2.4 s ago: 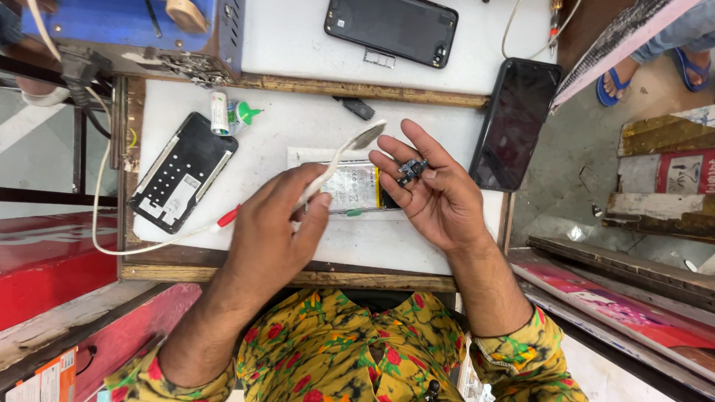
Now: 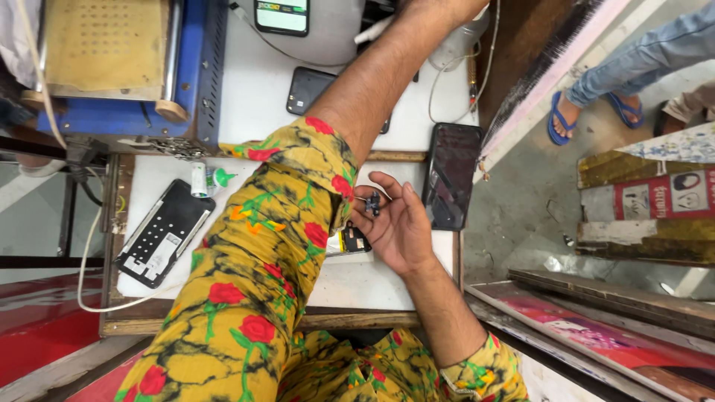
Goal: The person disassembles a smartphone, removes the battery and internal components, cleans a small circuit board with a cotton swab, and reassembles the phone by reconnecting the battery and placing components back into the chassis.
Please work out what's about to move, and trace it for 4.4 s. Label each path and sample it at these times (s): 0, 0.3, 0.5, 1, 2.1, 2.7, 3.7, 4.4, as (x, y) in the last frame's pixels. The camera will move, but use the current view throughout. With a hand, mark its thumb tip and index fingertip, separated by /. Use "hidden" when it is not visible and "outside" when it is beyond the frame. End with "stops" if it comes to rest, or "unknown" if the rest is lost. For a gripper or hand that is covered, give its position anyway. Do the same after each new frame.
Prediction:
white toothbrush: hidden hidden (383, 46) (274, 302) (343, 222) (351, 218) (358, 223) (359, 211)
small blue circuit board: (372, 203) (368, 201) (371, 202) hidden (357, 218) (369, 194) (373, 215) (371, 214)
right hand: (406, 182)/(373, 175) (401, 180)/(370, 174) (399, 184)/(372, 175) (391, 197)/(380, 186) (363, 183)/(351, 157) (389, 170)/(367, 151) (390, 173)/(354, 164) (397, 175)/(352, 160)

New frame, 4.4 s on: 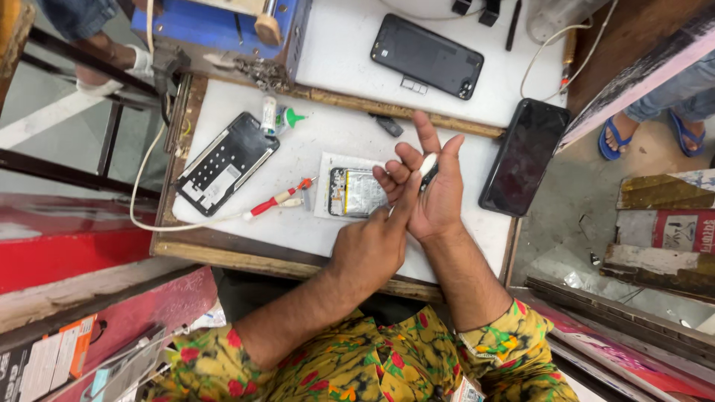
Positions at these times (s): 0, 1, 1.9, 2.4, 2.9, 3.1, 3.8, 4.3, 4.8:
white toothbrush: (423, 170) (427, 182) (422, 162) (432, 180) (432, 175) (432, 183) (426, 190) (433, 177) (434, 178)
small blue circuit board: (430, 176) (444, 167) (425, 173) (433, 188) (432, 182) (432, 180) (431, 172) hidden hidden
left hand: (400, 234)/(412, 187) (401, 240)/(416, 193) (422, 193)/(418, 145) (402, 237)/(420, 192) (404, 238)/(418, 192) (406, 245)/(417, 197) (403, 239)/(416, 192) stops
right hand: (467, 141)/(423, 116) (473, 139)/(438, 127) (476, 137)/(433, 116) (479, 135)/(440, 121) (477, 142)/(437, 121) (480, 141)/(438, 117) (477, 138)/(431, 114) (487, 141)/(438, 113) (488, 142)/(435, 116)

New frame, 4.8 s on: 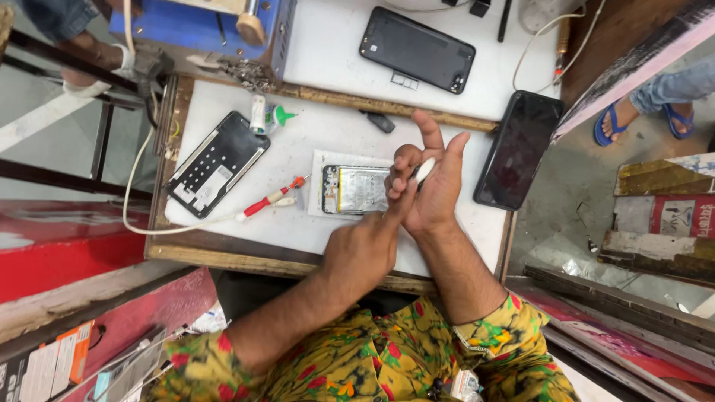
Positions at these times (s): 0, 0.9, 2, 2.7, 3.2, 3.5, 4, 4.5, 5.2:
white toothbrush: (421, 174) (422, 174) (416, 175) (409, 197) (413, 187) (368, 219) (406, 182) (412, 187) (412, 195)
left hand: (393, 237)/(405, 191) (393, 235)/(406, 188) (393, 238)/(400, 194) (391, 243)/(400, 198) (391, 241)/(401, 198) (366, 239)/(365, 209) (406, 201)/(402, 171) (379, 235)/(401, 190) (391, 236)/(401, 188)
right hand: (473, 136)/(420, 112) (473, 136)/(420, 111) (467, 138)/(422, 115) (463, 138)/(418, 110) (471, 136)/(419, 105) (488, 138)/(431, 101) (480, 141)/(419, 107) (481, 138)/(437, 112) (464, 138)/(427, 113)

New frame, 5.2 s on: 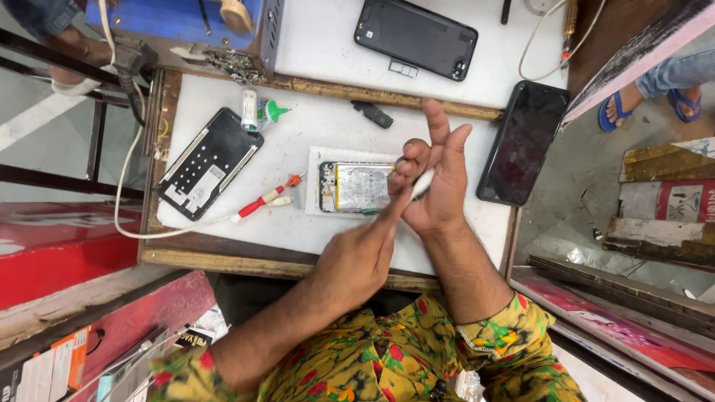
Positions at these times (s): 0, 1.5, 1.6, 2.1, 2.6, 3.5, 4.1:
white toothbrush: (419, 190) (420, 184) (421, 186) (420, 182) (417, 197) (355, 176) (370, 157)
small blue circuit board: hidden (421, 191) (424, 190) (422, 188) (432, 171) (403, 192) (395, 196)
left hand: (396, 234)/(407, 183) (396, 233)/(405, 186) (395, 235)/(404, 187) (395, 231)/(402, 183) (386, 241)/(399, 193) (361, 190)/(355, 170) (381, 164)/(377, 136)
right hand: (476, 129)/(436, 102) (485, 135)/(435, 106) (486, 136)/(436, 106) (487, 133)/(437, 99) (494, 125)/(449, 89) (405, 149)/(380, 138) (391, 153)/(377, 152)

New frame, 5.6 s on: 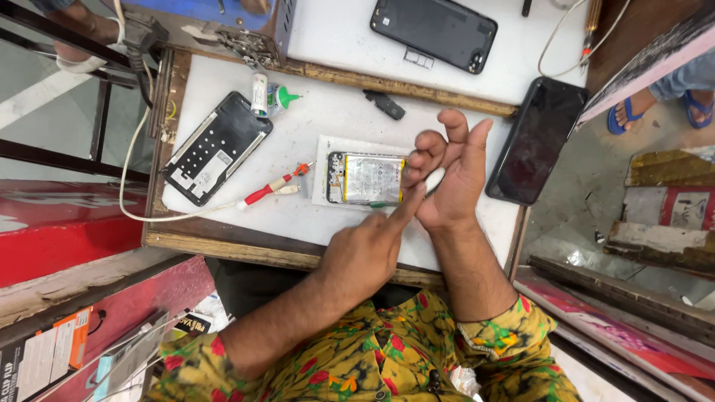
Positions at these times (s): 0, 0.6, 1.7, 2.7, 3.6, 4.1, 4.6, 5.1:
white toothbrush: (429, 185) (425, 186) (410, 171) (431, 178) (429, 179) (353, 45) stops
small blue circuit board: hidden hidden (426, 171) (430, 190) (428, 191) (436, 181) (437, 180) (378, 214)
left hand: (395, 233)/(414, 187) (397, 237)/(414, 189) (415, 193)/(410, 177) (403, 236)/(416, 188) (402, 233)/(416, 182) (338, 112)/(336, 46) (386, 177)/(384, 152) (383, 225)/(377, 195)
right hand: (487, 129)/(440, 124) (487, 134)/(444, 116) (498, 130)/(442, 120) (490, 136)/(444, 120) (492, 135)/(450, 97) (518, 130)/(465, 87) (519, 136)/(467, 103) (449, 165)/(395, 143)

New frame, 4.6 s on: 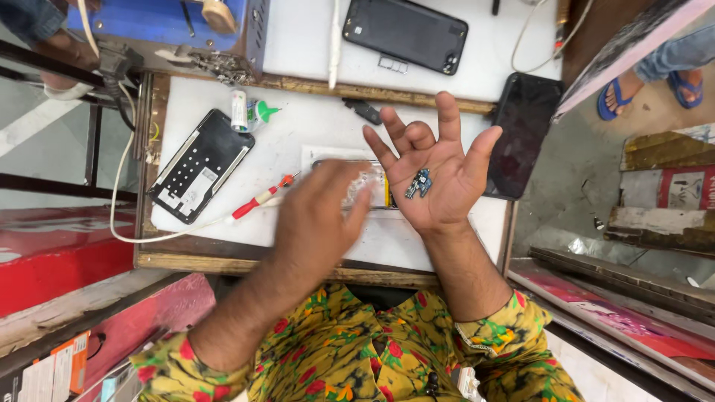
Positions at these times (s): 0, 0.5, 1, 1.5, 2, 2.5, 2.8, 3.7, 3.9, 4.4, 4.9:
white toothbrush: (335, 36) (335, 36) (335, 36) (335, 36) (335, 36) (330, 101) (332, 266) (376, 248) (376, 248) (375, 247) (348, 182)
small blue circuit board: (419, 183) (362, 221) (321, 212) (329, 188) (392, 227) (400, 234) (395, 227) (408, 219) (413, 219) (411, 219) (407, 220)
left hand: (367, 184)/(363, 159) (368, 232)/(360, 202) (313, 221)/(306, 202) (290, 205)/(287, 197) (273, 137)/(262, 115) (331, 112)/(323, 92) (328, 276)/(329, 252) (362, 277)/(369, 238) (364, 276)/(372, 237) (366, 279)/(373, 241) (333, 118)/(321, 88)
right hand: (498, 133)/(442, 104) (429, 168)/(374, 149) (341, 219)/(326, 196) (343, 187)/(339, 183) (400, 225)/(393, 209) (401, 242)/(400, 217) (395, 235)/(397, 209) (404, 229)/(413, 195) (405, 228)/(424, 188) (406, 229)/(435, 185) (405, 226)/(419, 196)

